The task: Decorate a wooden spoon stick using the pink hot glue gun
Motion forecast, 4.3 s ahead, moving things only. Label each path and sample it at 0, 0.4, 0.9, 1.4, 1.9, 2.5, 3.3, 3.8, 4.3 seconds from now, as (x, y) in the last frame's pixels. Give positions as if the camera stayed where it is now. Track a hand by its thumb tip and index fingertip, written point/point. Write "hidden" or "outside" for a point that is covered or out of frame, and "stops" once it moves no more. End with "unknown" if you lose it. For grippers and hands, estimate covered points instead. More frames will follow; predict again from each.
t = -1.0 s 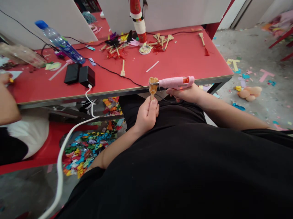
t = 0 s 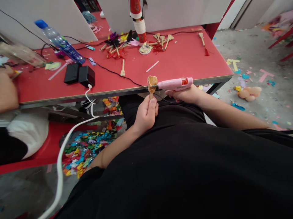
pink hot glue gun: (177, 84) (177, 86) (180, 91) (177, 89) (173, 95) (181, 84) (179, 83) (179, 84) (175, 64)
wooden spoon stick with red tassel: (152, 94) (152, 92) (148, 91) (151, 92) (151, 92) (151, 92) (151, 95) (151, 95) (147, 84)
left hand: (157, 98)/(154, 107) (156, 96)/(154, 106) (153, 95)/(152, 104) (156, 95)/(155, 104) (155, 95)/(155, 103) (156, 95)/(155, 105) (155, 98)/(154, 108) (156, 97)/(154, 108) (151, 85)/(152, 97)

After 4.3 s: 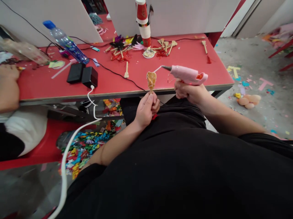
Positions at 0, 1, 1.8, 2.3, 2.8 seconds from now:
pink hot glue gun: (178, 71) (173, 48) (175, 48) (174, 50) (174, 47)
wooden spoon stick with red tassel: (151, 91) (159, 53) stops
left hand: (155, 92)/(154, 103) (161, 48)/(160, 61) (160, 51)/(160, 62) (161, 50)/(160, 62) (157, 49)/(161, 60)

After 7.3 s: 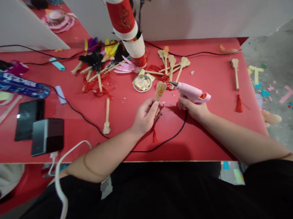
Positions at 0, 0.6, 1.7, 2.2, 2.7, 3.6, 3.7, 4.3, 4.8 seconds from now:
pink hot glue gun: (192, 93) (189, 93) (183, 97) (184, 98) (185, 98) (186, 99) (184, 99) stops
wooden spoon stick with red tassel: (157, 100) (156, 104) (157, 105) stops
left hand: (159, 100)/(160, 107) (157, 96)/(163, 111) (158, 101)/(156, 114) (162, 107)/(160, 117) (164, 109)/(162, 118) (162, 106)/(161, 116) (162, 106)/(161, 116) (163, 107)/(159, 118) (163, 108)/(159, 118)
right hand: (175, 97)/(179, 99) (176, 99)/(183, 104) (169, 105)/(173, 100) unknown

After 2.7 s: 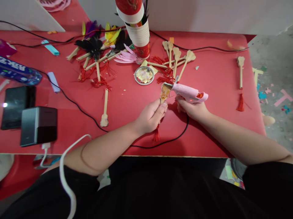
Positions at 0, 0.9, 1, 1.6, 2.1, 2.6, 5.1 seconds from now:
left hand: (167, 103)/(163, 113) (165, 100)/(163, 111) (165, 100)/(163, 111) (167, 101)/(161, 112) (166, 102)/(161, 113) (165, 102)/(160, 113) (161, 93)/(161, 107)
right hand: (171, 98)/(176, 99) (173, 100)/(175, 95) (172, 99)/(174, 94) (171, 99)/(172, 95) (170, 100)/(173, 96) (171, 101)/(172, 94) (173, 100)/(171, 91)

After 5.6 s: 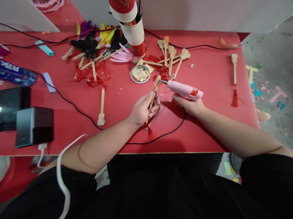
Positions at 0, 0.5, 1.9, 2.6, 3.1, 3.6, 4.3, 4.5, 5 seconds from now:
left hand: (155, 86)/(157, 104) (155, 87)/(153, 106) (158, 90)/(154, 104) (159, 90)/(157, 103) (153, 84)/(158, 104) (154, 86)/(150, 106) stops

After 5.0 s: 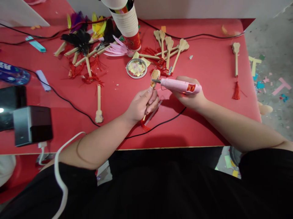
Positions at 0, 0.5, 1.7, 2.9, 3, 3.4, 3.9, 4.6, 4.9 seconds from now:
pink hot glue gun: (179, 86) (180, 86) (185, 82) (183, 85) (182, 86) (184, 87) (177, 89) (178, 85) (180, 84)
left hand: (152, 79)/(148, 103) (154, 82)/(150, 104) (154, 85)/(150, 102) (154, 85)/(151, 103) (154, 85)/(151, 103) (157, 88)/(152, 102) (160, 89)/(157, 100) (159, 81)/(155, 97) (157, 80)/(155, 95)
right hand: (164, 91)/(168, 89) (165, 91)/(169, 90) (167, 88)/(169, 81) (165, 90)/(171, 87) (164, 90)/(170, 88) (166, 92)/(173, 93) (164, 94)/(172, 95) (164, 91)/(172, 89) (167, 90)/(168, 86)

